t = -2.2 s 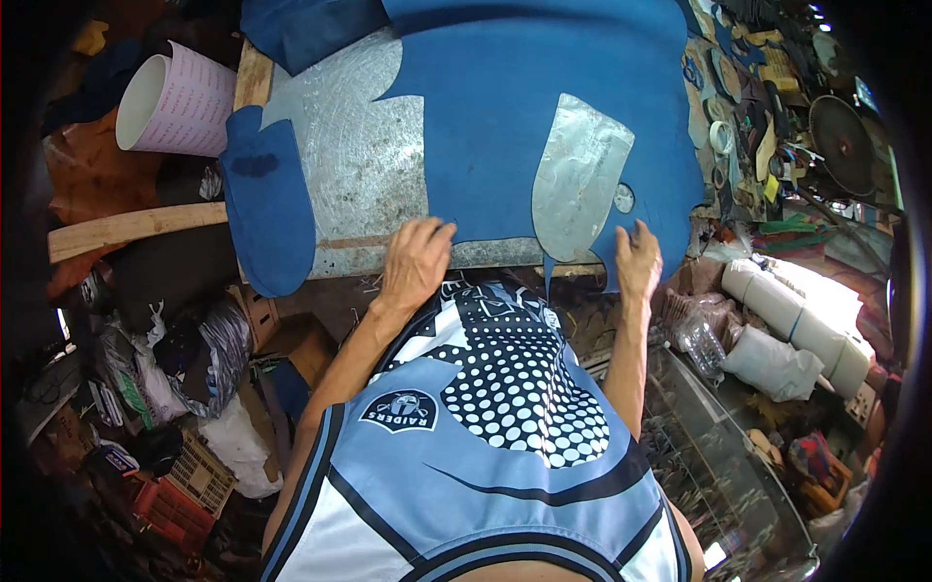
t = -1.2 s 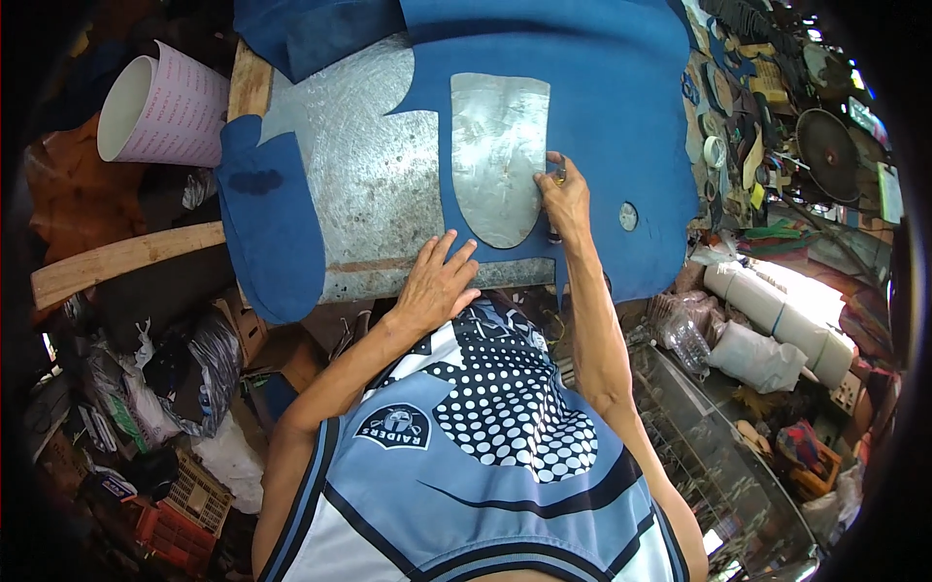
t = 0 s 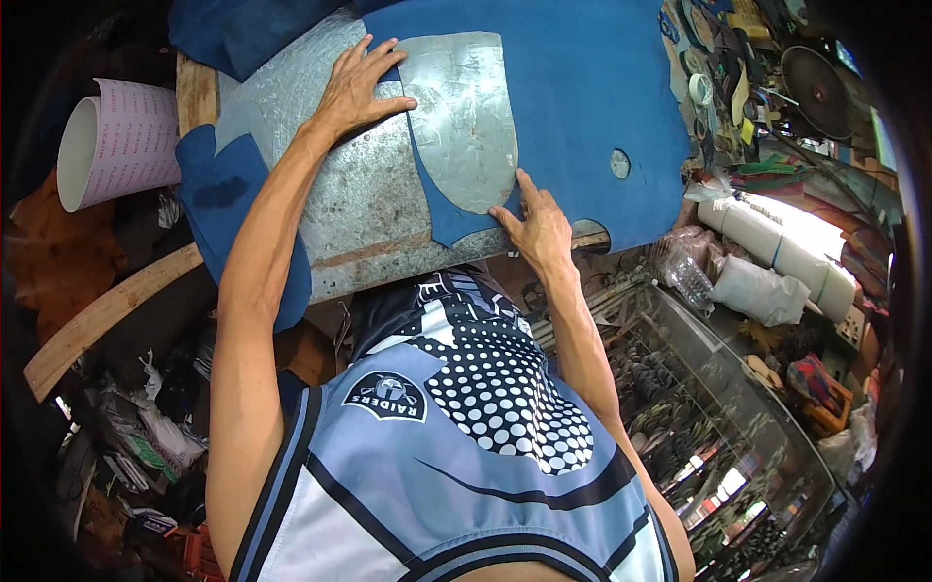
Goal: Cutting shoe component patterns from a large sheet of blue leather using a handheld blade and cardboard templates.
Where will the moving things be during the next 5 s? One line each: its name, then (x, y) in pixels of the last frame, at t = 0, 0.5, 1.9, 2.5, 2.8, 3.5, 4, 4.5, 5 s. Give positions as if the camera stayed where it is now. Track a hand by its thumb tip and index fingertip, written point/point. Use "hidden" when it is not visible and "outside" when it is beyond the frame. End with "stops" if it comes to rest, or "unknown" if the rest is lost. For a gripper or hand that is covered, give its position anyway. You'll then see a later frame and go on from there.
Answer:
small handheld cutting knife: hidden hidden (548, 270) (424, 80) (406, 66) (408, 68) (413, 94) (415, 115) (435, 176)
left hand: (413, 108)/(403, 55) (415, 111)/(400, 53) (412, 116)/(400, 57) (506, 62)/(454, 56) (499, 77)/(456, 56) (500, 79)/(466, 57) (441, 68)/(434, 65) (424, 87)/(426, 66) (427, 132)/(429, 76)
right hand: (495, 213)/(522, 175) (490, 223)/(524, 178) (544, 215)/(543, 205) (429, 99)/(427, 70) (405, 75)/(408, 59) (409, 78)/(410, 61) (418, 104)/(420, 85) (423, 130)/(427, 110) (444, 193)/(444, 171)

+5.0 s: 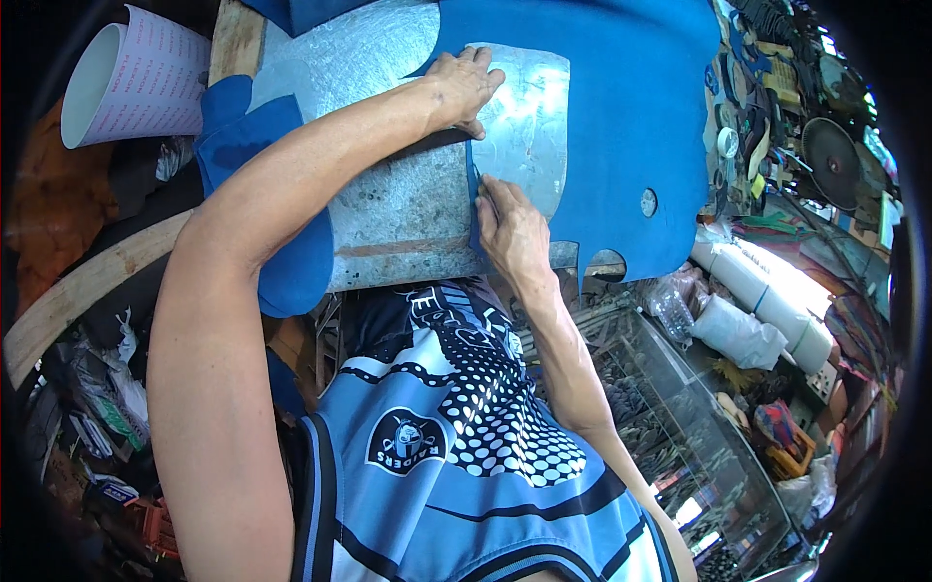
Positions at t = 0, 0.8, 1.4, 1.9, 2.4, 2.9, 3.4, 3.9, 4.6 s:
small handheld cutting knife: (479, 182) (501, 226) (524, 240) (540, 227) (557, 265) (510, 252) (577, 357) (578, 111) (400, 67)
left hand: (474, 134)/(486, 78) (502, 199)/(522, 125) (496, 201)/(519, 127) (492, 202)/(517, 127) (489, 198)/(514, 125) (497, 179)/(514, 125) (491, 126)/(495, 121) (461, 140)/(451, 109) (430, 164)/(421, 102)
right hand: (486, 201)/(488, 178) (512, 245)/(507, 222) (535, 248)/(523, 227) (561, 232)/(542, 220) (565, 282)/(563, 261) (508, 278)/(502, 239) (579, 362)/(588, 344) (586, 124)/(581, 96) (414, 60)/(397, 55)

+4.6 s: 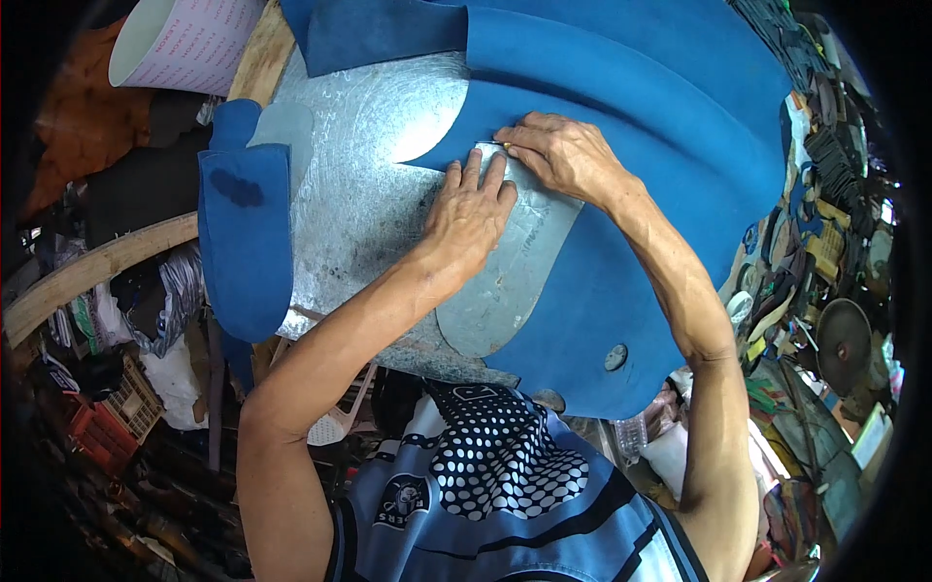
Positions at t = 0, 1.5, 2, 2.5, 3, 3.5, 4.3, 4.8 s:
small handheld cutting knife: (504, 147) (515, 147) (525, 147) (523, 152) (570, 180) (594, 207) (579, 215) (560, 254)
left hand: (489, 237)/(504, 182) (493, 237)/(510, 183) (496, 237)/(512, 182) (490, 237)/(512, 182) (478, 229)/(532, 178) (473, 230)/(529, 175) (477, 223)/(532, 190) (492, 268)/(546, 197)
right hand: (518, 149)/(505, 134) (529, 148)/(514, 132) (535, 152)/(522, 135) (536, 160)/(524, 142) (582, 186)/(574, 170) (603, 214)/(597, 197) (578, 222)/(584, 206) (558, 259)/(567, 247)

